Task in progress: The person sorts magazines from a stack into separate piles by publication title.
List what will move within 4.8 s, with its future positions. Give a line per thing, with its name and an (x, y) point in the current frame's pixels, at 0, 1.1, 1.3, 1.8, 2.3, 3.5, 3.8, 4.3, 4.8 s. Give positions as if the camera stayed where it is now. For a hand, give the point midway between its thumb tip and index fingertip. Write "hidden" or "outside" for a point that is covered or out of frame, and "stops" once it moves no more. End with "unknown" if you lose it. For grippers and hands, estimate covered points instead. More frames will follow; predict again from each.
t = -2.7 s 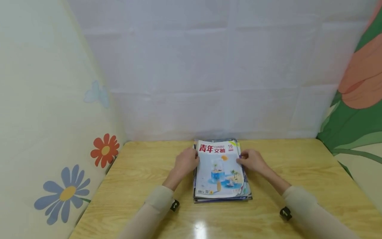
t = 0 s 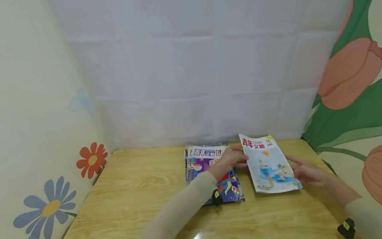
left hand: (233, 153) (237, 154) (236, 153) (216, 157) (188, 162) (181, 168) (182, 164) (186, 161) (186, 157)
right hand: (274, 164) (281, 160) (277, 157) (248, 155) (225, 165) (220, 167) (220, 167) (221, 166) (226, 163)

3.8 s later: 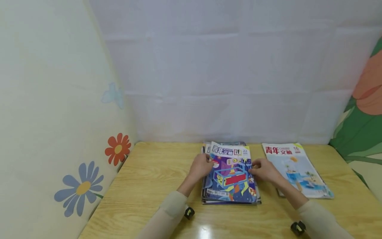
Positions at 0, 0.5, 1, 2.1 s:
purple illustrated magazine: (231, 172) (235, 172) (237, 169) (261, 156)
left hand: (199, 160) (203, 158) (203, 154) (224, 142)
right hand: (237, 167) (238, 165) (243, 163) (268, 154)

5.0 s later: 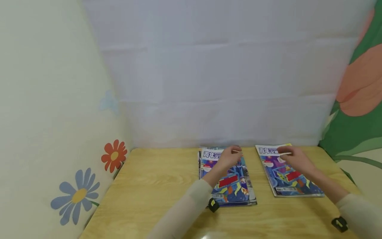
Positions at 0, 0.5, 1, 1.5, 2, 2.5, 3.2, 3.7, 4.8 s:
purple illustrated magazine: (223, 175) (223, 175) (223, 175) (223, 174) (224, 173) (226, 172) (225, 167) (231, 164) (267, 164)
left hand: (228, 151) (204, 156) (190, 159) (189, 161) (191, 161) (198, 159) (195, 157) (199, 155) (233, 157)
right hand: (264, 152) (240, 159) (231, 166) (228, 170) (229, 170) (229, 169) (230, 166) (237, 159) (276, 163)

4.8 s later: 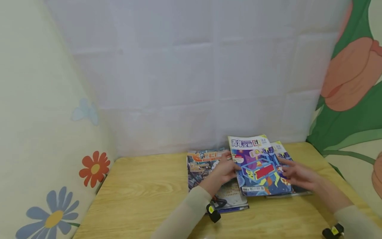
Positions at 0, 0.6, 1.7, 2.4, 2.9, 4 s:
purple illustrated magazine: (258, 165) (278, 167) stops
left hand: (223, 160) (242, 161) (239, 158) (224, 160) (207, 167) (176, 169)
right hand: (266, 163) (284, 165) (284, 159) (253, 160) (236, 166) (227, 172)

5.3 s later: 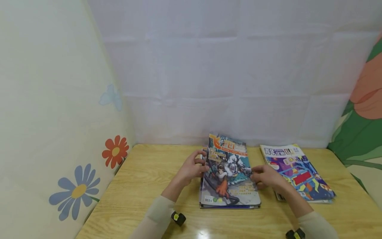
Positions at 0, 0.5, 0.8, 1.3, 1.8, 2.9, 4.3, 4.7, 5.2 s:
comic magazine with orange title: (229, 171) (230, 169) (224, 167) (203, 165) (180, 166) (169, 173) stops
left hand: (196, 160) (195, 158) (188, 158) (168, 154) (150, 154) (138, 164) (176, 159) (183, 165) (188, 169)
right hand: (238, 172) (241, 170) (236, 167) (215, 162) (191, 165) (177, 173) (221, 162) (232, 165) (237, 170)

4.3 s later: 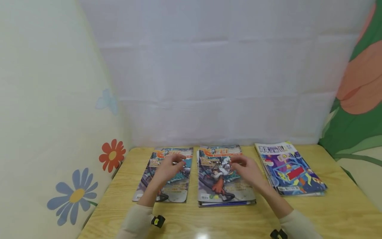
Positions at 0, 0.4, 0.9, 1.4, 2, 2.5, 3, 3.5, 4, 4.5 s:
comic magazine with orange title: (224, 173) (224, 173) (224, 173) (226, 171) (225, 170) (225, 170) (225, 169) (222, 169) (200, 169) (173, 174)
left hand: (174, 159) (181, 165) (186, 169) (187, 171) (187, 173) (188, 172) (189, 171) (184, 170) (163, 169) (138, 173)
right hand: (218, 161) (229, 164) (233, 168) (235, 174) (234, 173) (235, 172) (235, 171) (232, 167) (212, 167) (185, 173)

